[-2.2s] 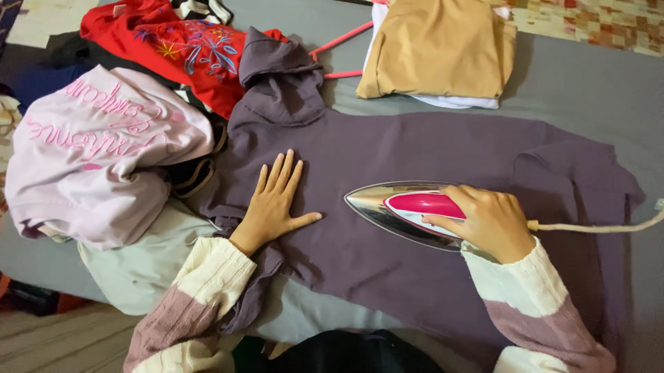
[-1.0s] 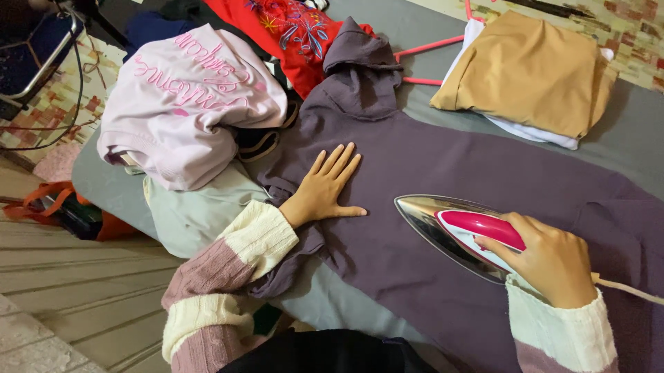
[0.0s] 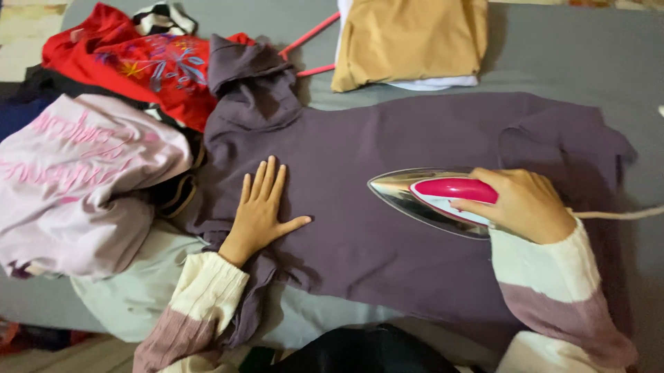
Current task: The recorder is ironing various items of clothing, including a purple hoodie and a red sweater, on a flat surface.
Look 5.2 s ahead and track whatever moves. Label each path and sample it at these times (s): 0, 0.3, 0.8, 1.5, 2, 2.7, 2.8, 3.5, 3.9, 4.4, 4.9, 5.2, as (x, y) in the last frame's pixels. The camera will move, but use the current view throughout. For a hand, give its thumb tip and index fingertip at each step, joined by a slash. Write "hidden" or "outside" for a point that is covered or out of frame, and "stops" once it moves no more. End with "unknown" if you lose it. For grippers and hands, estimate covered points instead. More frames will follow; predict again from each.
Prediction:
pink and white iron: (456, 202) (435, 202) (436, 198) (465, 196) (434, 195) (438, 193) (427, 199) (527, 148) (565, 142) (574, 150) outside outside
right hand: (456, 205)/(471, 187) (422, 216)/(445, 192) (424, 203)/(452, 184) (465, 205)/(463, 170) (432, 206)/(441, 167) (427, 195)/(445, 171) (418, 206)/(433, 178) (505, 137)/(539, 138) (541, 130)/(579, 139) (551, 144)/(583, 130) outside outside

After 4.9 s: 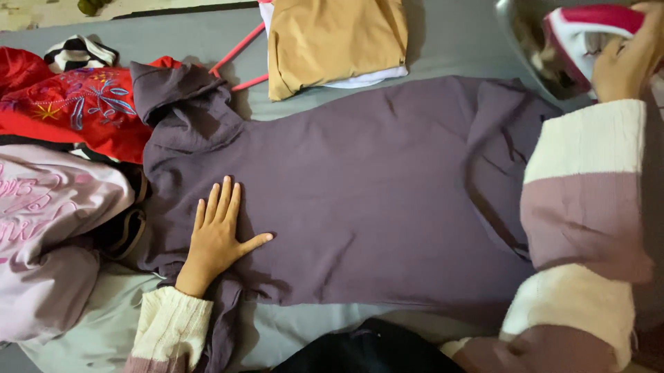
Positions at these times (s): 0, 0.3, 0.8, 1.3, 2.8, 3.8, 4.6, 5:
pink and white iron: (581, 44) (571, 31) (553, 36) stops
purple hoodie: (347, 199) (347, 199) (347, 199) (347, 199) (350, 199) (352, 188) (355, 194) (352, 185)
left hand: (270, 238)/(234, 184) (270, 239)/(234, 185) (268, 240)/(234, 189) (269, 271)/(252, 217) (222, 288)/(223, 261) (187, 286)/(192, 237) (57, 366)/(60, 344) (68, 247)/(64, 224)
right hand: (623, 45)/(634, 12) (607, 23)/(653, 12) (575, 38)/(617, 20) (566, 56)/(608, 28) (471, 236)/(465, 209) (490, 272)/(489, 238) unknown

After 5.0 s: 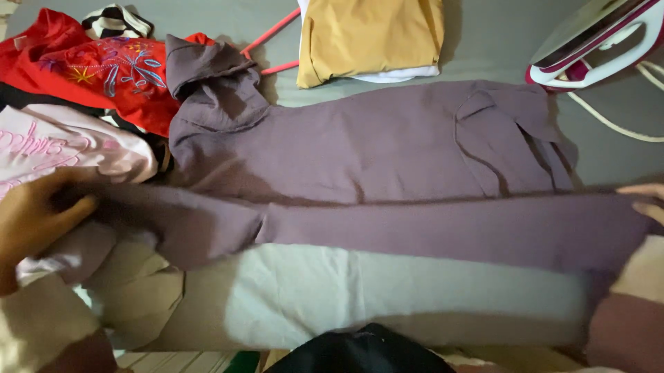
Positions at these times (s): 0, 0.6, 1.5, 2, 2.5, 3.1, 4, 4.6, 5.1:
purple hoodie: (368, 178) (367, 167) stops
left hand: (88, 207)/(86, 184) (122, 152)/(110, 142) (233, 164)/(240, 137) (285, 180)/(291, 136) (258, 196)/(261, 158) (258, 188)/(266, 168) (287, 209)/(290, 179) (284, 210)/(292, 170) (274, 211)/(278, 165)
right hand: (625, 197)/(610, 188) (587, 163)/(592, 154) (497, 186)/(500, 165) (486, 186)/(488, 167) (425, 207)/(421, 176) (373, 210)/(365, 191) (388, 185)/(388, 160) (393, 180)/(389, 164) (392, 196)/(383, 168)

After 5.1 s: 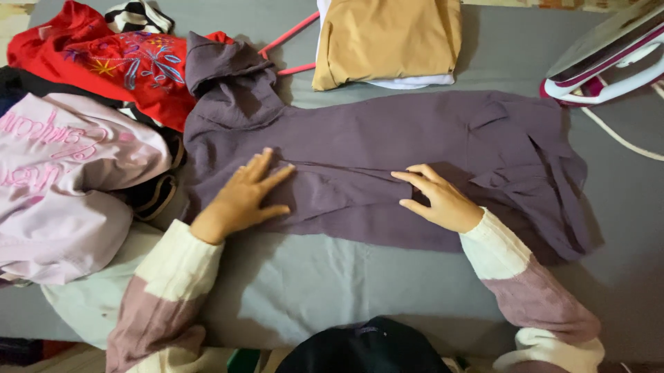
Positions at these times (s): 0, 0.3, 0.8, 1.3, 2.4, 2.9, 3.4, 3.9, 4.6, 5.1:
purple hoodie: (380, 171) (377, 170) (378, 169) (378, 170) (377, 168) (380, 186) (379, 187) (388, 192) stops
left hand: (284, 212)/(290, 167) (255, 189)/(244, 161) (237, 165)/(230, 161) (208, 124)/(181, 102) (122, 44)/(155, 20) (35, 141)/(62, 111) (69, 211)/(73, 164) (348, 250)/(378, 196) (253, 176)/(263, 147) (228, 198)/(220, 195)
right hand: (403, 203)/(395, 174) (405, 197)/(399, 172) (410, 195)/(403, 173) (437, 198)/(432, 167) (599, 126)/(598, 120) (624, 172)/(618, 170) (596, 210)/(591, 195) (385, 238)/(392, 172) (377, 236)/(358, 215) (443, 211)/(433, 187)

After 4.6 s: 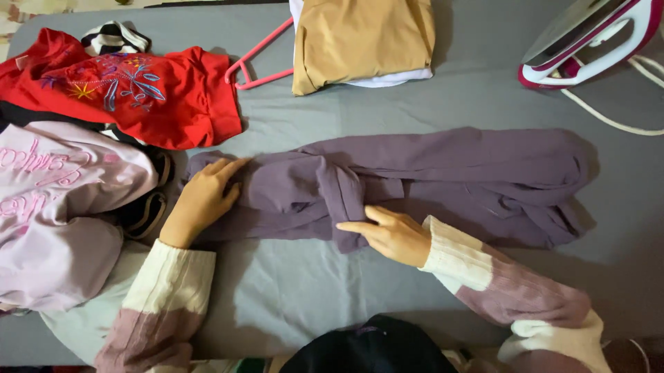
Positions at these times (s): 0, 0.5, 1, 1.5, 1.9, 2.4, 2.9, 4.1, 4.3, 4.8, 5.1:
purple hoodie: (376, 191) (376, 189) (375, 188) (373, 187) (350, 194) (417, 197) (476, 224) (362, 182) (372, 183) (337, 186) (391, 182)
left hand: (238, 186)/(246, 157) (215, 209)/(208, 207) (227, 192)/(192, 186) (206, 198)/(211, 174) (179, 184)/(184, 171) (334, 180)/(332, 149) (389, 188)/(376, 169) (264, 157)/(262, 135) (277, 164)/(267, 115) (236, 163)/(228, 100) (404, 177)/(418, 114)
right hand: (367, 235)/(345, 216) (428, 205)/(417, 182) (412, 194)/(418, 179) (447, 170)/(451, 150) (463, 162)/(470, 140) (449, 178)/(450, 159) (467, 244)/(476, 212) (453, 187)/(451, 154) (474, 178)/(474, 145) (496, 166)/(499, 134) (489, 167)/(490, 137)

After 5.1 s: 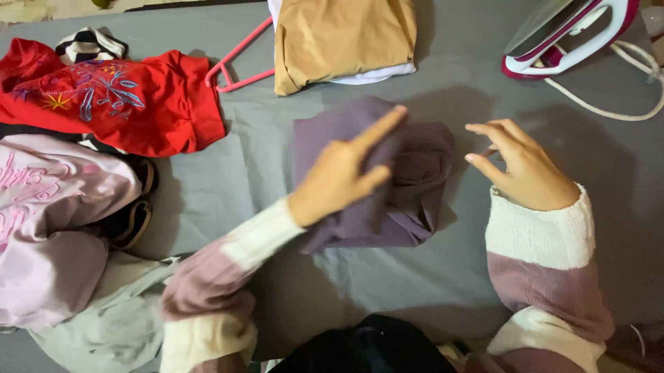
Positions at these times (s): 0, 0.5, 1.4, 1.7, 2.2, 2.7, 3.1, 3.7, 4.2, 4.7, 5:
purple hoodie: (371, 178) (385, 186) (385, 225) (372, 200) (354, 191) (352, 183) (347, 87) (336, 28) stops
left hand: (384, 173)/(395, 108) (401, 163)/(405, 101) (377, 223)/(392, 200) (330, 197)/(343, 171) (322, 189)/(331, 187) (322, 181)/(330, 179) (315, 71)/(318, 65) (302, 19)/(291, 20) (238, 34)/(236, 44) (246, 51)/(253, 47) (330, 115)/(327, 98)
right hand: (470, 159)/(470, 128) (454, 171)/(453, 139) (421, 189)/(412, 169) (416, 170)/(395, 158) (397, 161)/(384, 146) (380, 180)/(385, 144) (381, 81)/(385, 47) (375, 44)/(387, 19) (280, 235)/(284, 221) (307, 282)/(308, 280) (400, 71)/(401, 70)

